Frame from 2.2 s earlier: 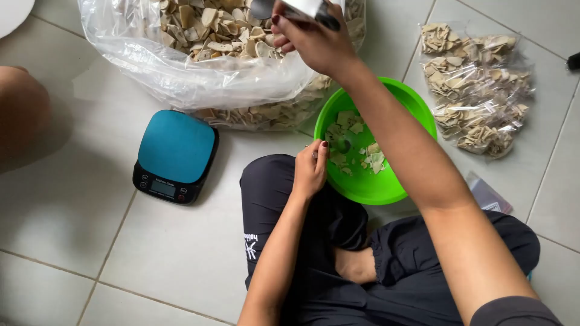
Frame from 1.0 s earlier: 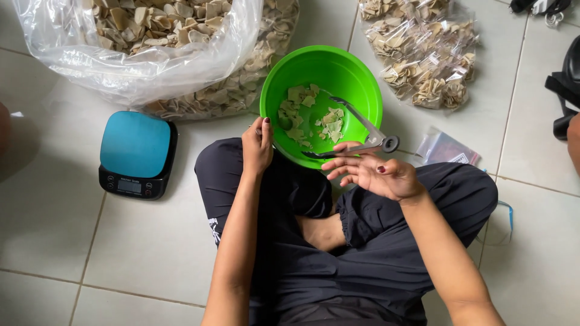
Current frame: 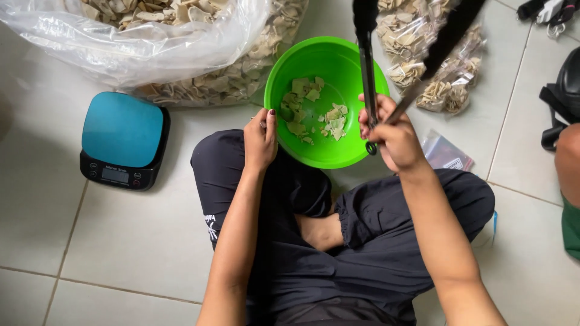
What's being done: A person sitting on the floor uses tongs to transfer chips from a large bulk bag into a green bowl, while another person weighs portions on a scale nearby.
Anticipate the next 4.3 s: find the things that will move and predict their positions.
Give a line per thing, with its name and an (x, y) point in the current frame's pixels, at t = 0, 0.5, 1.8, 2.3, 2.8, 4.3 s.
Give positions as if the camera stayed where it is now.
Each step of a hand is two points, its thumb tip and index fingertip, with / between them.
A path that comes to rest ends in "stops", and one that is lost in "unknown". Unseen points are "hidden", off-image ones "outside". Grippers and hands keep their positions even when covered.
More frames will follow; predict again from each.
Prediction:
metal tongs with black tips: (390, 77) outside (180, 101) outside outside outside
large clear plastic bag of chips: (154, 47) (149, 29) (153, 26) (169, 39) stops
left hand: (271, 112)/(273, 128) (262, 107)/(260, 127) (262, 112)/(270, 127) (268, 106)/(266, 126) stops
right hand: (368, 138)/(363, 98) (244, 23)/outside (224, 117)/(210, 86) outside (266, 14)/outside outside

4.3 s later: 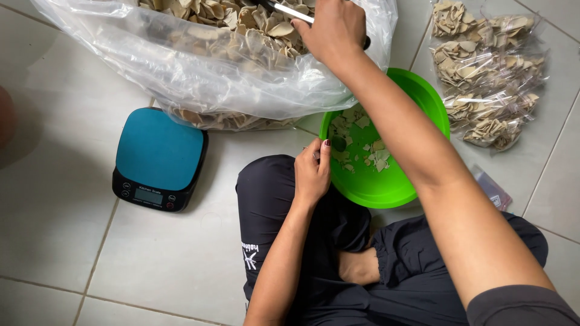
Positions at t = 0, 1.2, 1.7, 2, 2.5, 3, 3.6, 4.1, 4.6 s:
metal tongs with black tips: (295, 13) (370, 61) (426, 166) (411, 159) (414, 100) (363, 43) (350, 40) (321, 35) (315, 30)
clump of beige chips: hidden (349, 39) (407, 135) (387, 142) hidden hidden hidden hidden hidden
left hand: (326, 143)/(320, 161) (324, 143)/(317, 161) (323, 142)/(330, 151) (323, 144)/(327, 144) (324, 143)/(318, 145) (323, 140)/(317, 152) stops
right hand: (294, 19)/(320, 15) (368, 83)/(405, 78) (427, 189)/(450, 180) (413, 185)/(441, 174) (410, 137)/(449, 112) (360, 50)/(397, 1) (342, 51)/outside (318, 37)/(348, 4) (313, 38)/(343, 0)

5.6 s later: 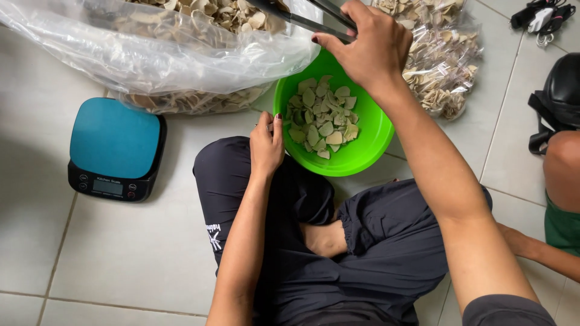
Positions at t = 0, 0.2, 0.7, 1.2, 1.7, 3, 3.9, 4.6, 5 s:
metal tongs with black tips: (313, 16) (349, 48) (371, 130) (384, 117) (329, 25) outside (306, 15) (362, 129) (367, 133)
clump of beige chips: (272, 9) (304, 18) (346, 112) hidden hidden hidden hidden hidden hidden
clump of beige chips: hidden hidden hidden hidden hidden hidden outside (338, 108) hidden
right hand: (315, 35)/(344, 26) (351, 73)/(380, 59) (376, 149)/(397, 133) (387, 144)/(413, 124) (324, 52)/(363, 22) (267, 10)/outside (313, 43)/(343, 44) (368, 153)/(384, 147) (370, 158)/(382, 156)

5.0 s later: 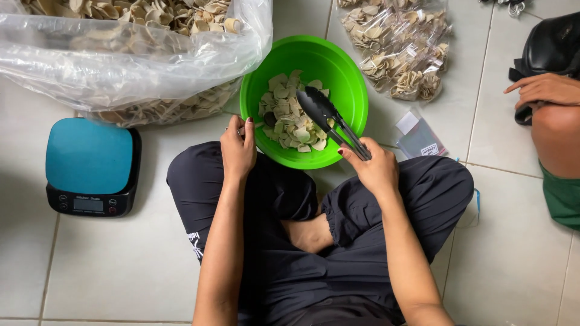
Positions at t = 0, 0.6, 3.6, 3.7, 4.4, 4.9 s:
metal tongs with black tips: (336, 126) (346, 112) (200, 15) (208, 14) (310, 67) (338, 114)
clump of beige chips: hidden hidden hidden hidden (281, 35) (312, 101)
right hand: (342, 150)/(355, 148) (351, 137)/(374, 129) (194, 23)/outside (199, 23)/(218, 0) (318, 91)/(338, 82) (345, 140)/(364, 129)

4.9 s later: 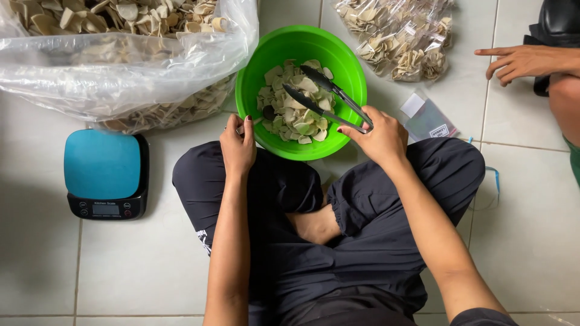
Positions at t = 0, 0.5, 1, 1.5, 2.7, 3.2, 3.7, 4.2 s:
metal tongs with black tips: (333, 103) (348, 105) (329, 113) (333, 74) (162, 33) (166, 32) (191, 24) (221, 14)
right hand: (343, 129)/(361, 117) (356, 131)/(380, 109) (339, 137)/(360, 112) (342, 106)/(367, 80) (171, 36)/(189, 20) (175, 38)/(189, 19) unknown

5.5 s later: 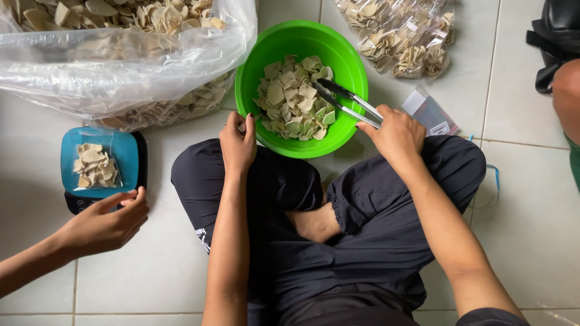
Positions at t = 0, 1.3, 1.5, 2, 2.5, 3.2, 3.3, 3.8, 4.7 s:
metal tongs with black tips: (349, 102) (211, 19) (197, 4) outside outside outside outside (256, 23) (345, 100)
right hand: (359, 126)/(376, 115) (220, 31)/outside (207, 10)/outside outside outside outside unknown

